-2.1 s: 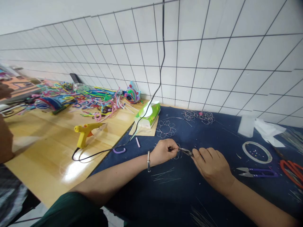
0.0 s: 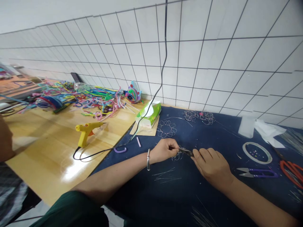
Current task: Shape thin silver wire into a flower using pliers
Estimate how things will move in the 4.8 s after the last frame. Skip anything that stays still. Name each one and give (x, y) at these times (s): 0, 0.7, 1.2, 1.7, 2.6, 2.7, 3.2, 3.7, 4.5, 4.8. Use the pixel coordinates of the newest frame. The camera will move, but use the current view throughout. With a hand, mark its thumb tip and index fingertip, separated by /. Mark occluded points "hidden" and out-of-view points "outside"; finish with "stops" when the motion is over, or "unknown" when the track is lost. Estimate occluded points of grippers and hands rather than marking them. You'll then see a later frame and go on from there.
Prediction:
right hand: (196, 158)/(194, 151) (196, 158)/(196, 151) (196, 159)/(195, 152) (196, 159)/(194, 151) (193, 160)/(191, 156) (194, 160)/(192, 158) (194, 159)/(192, 156) (193, 160)/(191, 159) (195, 159)/(193, 153) (198, 159)/(195, 152)

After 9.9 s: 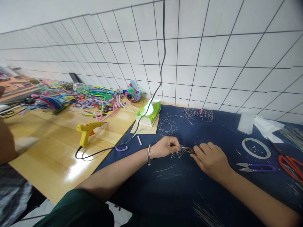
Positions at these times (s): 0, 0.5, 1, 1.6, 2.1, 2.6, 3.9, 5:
right hand: (195, 155)/(196, 149) (194, 156)/(195, 149) (195, 154)/(195, 148) (195, 154)/(194, 148) (193, 154)/(193, 151) (193, 154)/(194, 158) (194, 157)/(193, 151) (193, 156)/(195, 160)

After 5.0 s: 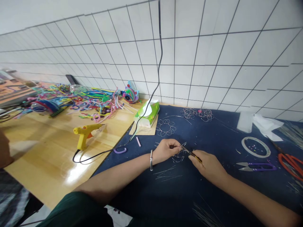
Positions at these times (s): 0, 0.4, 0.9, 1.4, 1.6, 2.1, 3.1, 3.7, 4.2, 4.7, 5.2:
yellow-handled pliers: (192, 154) (192, 154) (193, 152) (192, 153) (192, 154) (192, 154) (192, 152) (192, 154) (192, 154) (199, 151) (194, 150)
right hand: (192, 157)/(194, 161) (192, 157)/(195, 162) (195, 157)/(194, 150) (195, 157)/(195, 155) (194, 158)/(196, 161) (194, 160)/(195, 159) (195, 158)/(194, 153) (194, 157)/(198, 166) (194, 156)/(198, 164) (203, 156)/(200, 149) (199, 154)/(196, 147)

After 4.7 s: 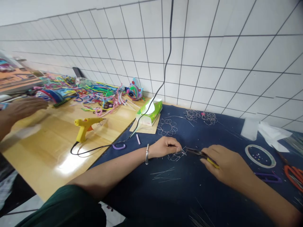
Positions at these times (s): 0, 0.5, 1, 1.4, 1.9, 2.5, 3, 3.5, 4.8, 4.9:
yellow-handled pliers: (201, 154) (195, 153) (194, 154) (193, 156) (192, 158) (192, 158) (193, 161) (192, 160) (193, 156) (193, 156)
silver wire flower: (177, 155) (176, 156) (177, 159) (177, 160) (176, 160) (176, 160) (177, 160) (178, 161) (181, 157) (182, 156)
left hand: (180, 150)/(182, 151) (179, 151)/(182, 153) (180, 154)/(181, 154) (180, 155)/(180, 156) (179, 156)/(178, 157) (179, 154)/(178, 156) (180, 157)/(179, 158) (181, 158)/(179, 158) (184, 151)/(182, 154) (184, 151)/(182, 154)
right hand: (205, 160)/(203, 153) (200, 158)/(197, 150) (199, 160)/(196, 152) (197, 161)/(195, 154) (196, 164)/(194, 155) (196, 165)/(194, 158) (195, 166)/(195, 166) (194, 165)/(192, 166) (196, 160)/(193, 163) (196, 160)/(193, 162)

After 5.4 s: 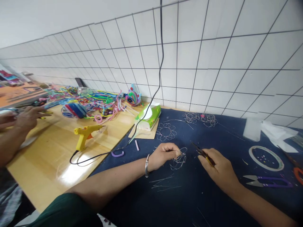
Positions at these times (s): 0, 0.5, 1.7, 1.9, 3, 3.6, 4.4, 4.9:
yellow-handled pliers: (203, 153) (193, 157) (189, 153) (187, 153) (186, 154) (185, 150) (186, 153) (186, 156)
silver wire flower: (178, 160) (177, 158) (176, 155) (176, 155) (175, 155) (171, 154) (173, 157) (169, 158)
left hand: (180, 153)/(179, 156) (178, 150)/(178, 153) (176, 148)/(177, 150) (176, 148)/(177, 151) (175, 148)/(174, 152) (176, 149)/(174, 153) (176, 150)/(175, 153) (174, 152)/(173, 155)
right hand: (202, 159)/(201, 154) (197, 164)/(197, 156) (191, 159)/(193, 152) (191, 158)/(192, 151) (192, 158)/(191, 151) (193, 157)/(191, 149) (192, 158)/(191, 150) (190, 160)/(192, 153)

